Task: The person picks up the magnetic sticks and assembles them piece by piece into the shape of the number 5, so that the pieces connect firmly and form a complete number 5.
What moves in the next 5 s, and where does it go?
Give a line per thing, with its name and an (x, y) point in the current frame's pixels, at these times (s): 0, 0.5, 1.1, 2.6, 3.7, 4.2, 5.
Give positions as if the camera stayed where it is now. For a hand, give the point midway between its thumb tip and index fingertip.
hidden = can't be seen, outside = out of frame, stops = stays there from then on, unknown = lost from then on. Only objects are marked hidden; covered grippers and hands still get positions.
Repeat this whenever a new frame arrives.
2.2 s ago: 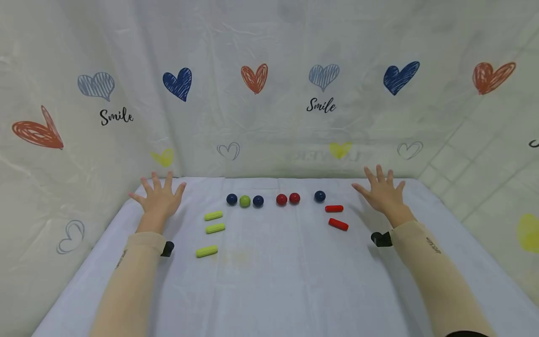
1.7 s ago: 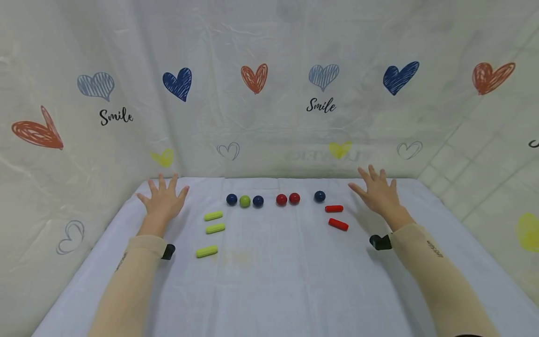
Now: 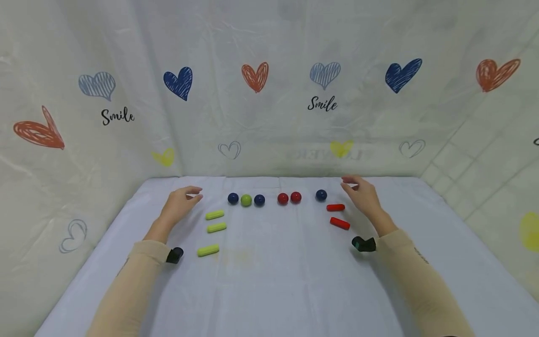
lime green magnetic stick: (215, 214) (215, 214) (215, 214) (217, 211) (234, 211) (248, 210) (266, 213)
dark blue magnetic ball: (321, 195) (321, 195) (321, 195) (324, 194) (318, 200) (313, 203) (303, 207)
left hand: (208, 193) (216, 200) (220, 212) (223, 213) (240, 213) (254, 212) (272, 215)
right hand: (350, 182) (339, 189) (329, 194) (330, 195) (324, 201) (320, 204) (309, 208)

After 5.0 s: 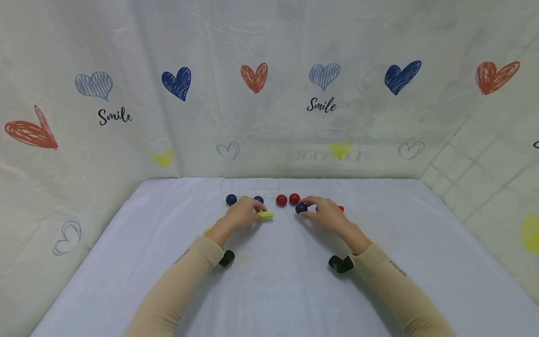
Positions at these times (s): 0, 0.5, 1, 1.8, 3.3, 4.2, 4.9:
lime green magnetic stick: (264, 214) (272, 214) (277, 214) stops
left hand: (271, 216) (278, 216) (283, 216) (286, 215) (236, 193) (238, 199) (235, 199)

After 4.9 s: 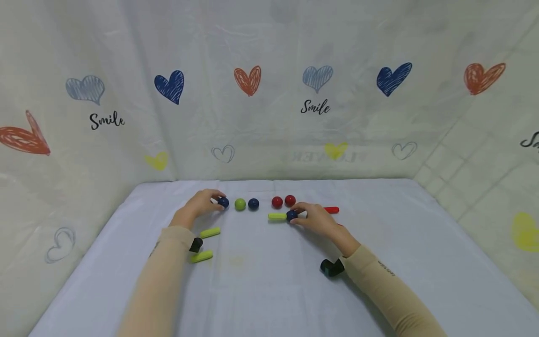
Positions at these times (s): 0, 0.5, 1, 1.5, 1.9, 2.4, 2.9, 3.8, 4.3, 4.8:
dark blue magnetic ball: (223, 202) (223, 207) (225, 211) (231, 212) (238, 213) (250, 213) (256, 218) stops
left hand: (230, 202) (230, 208) (232, 211) (239, 213) (246, 214) (258, 215) (264, 219) (265, 218) (262, 214) (249, 212)

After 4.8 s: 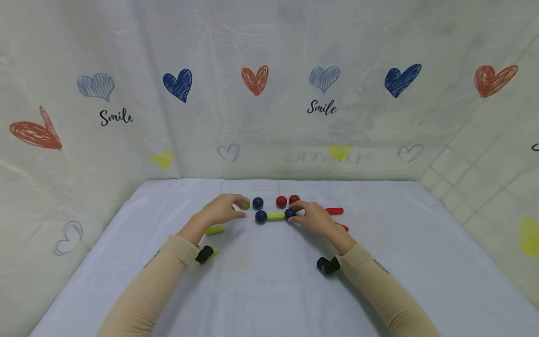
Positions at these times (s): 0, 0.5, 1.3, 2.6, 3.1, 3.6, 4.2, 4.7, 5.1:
lime green magnetic stick: (213, 252) (213, 252) (213, 252) (214, 250) (228, 241) (246, 233) (258, 230) stops
left hand: (253, 211) (240, 217) (222, 247) (222, 252) (236, 242) (255, 231) (266, 229) stops

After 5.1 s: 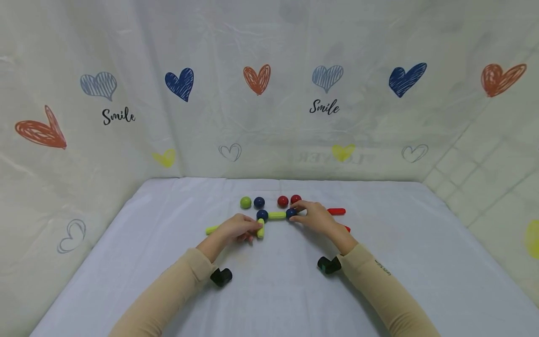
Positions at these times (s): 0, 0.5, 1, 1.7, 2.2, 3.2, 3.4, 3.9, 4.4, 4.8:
lime green magnetic ball: (246, 202) (246, 202) (246, 202) (246, 202) (246, 202) (246, 202) (245, 202) (244, 198) (244, 202) (247, 216)
left hand: (269, 228) (270, 229) (270, 229) (258, 210) (251, 198) (254, 199) (254, 201) (253, 198) (253, 201) (256, 216)

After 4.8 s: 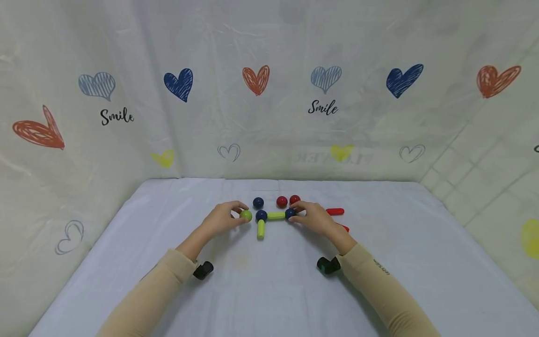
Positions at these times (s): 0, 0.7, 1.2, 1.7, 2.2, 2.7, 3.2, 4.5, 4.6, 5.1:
lime green magnetic ball: (246, 216) (253, 240) (257, 243) stops
red magnetic stick: (346, 228) (346, 228) (346, 228) (346, 228) (346, 228) (346, 228) (346, 228) (337, 227) (338, 227) (326, 222)
left hand: (255, 216) (262, 242) (266, 245) (265, 245) (265, 244) (269, 240) stops
right hand: (297, 215) (297, 215) (297, 215) (297, 214) (297, 215) (296, 215) (296, 214) (345, 229) (345, 229) (335, 224)

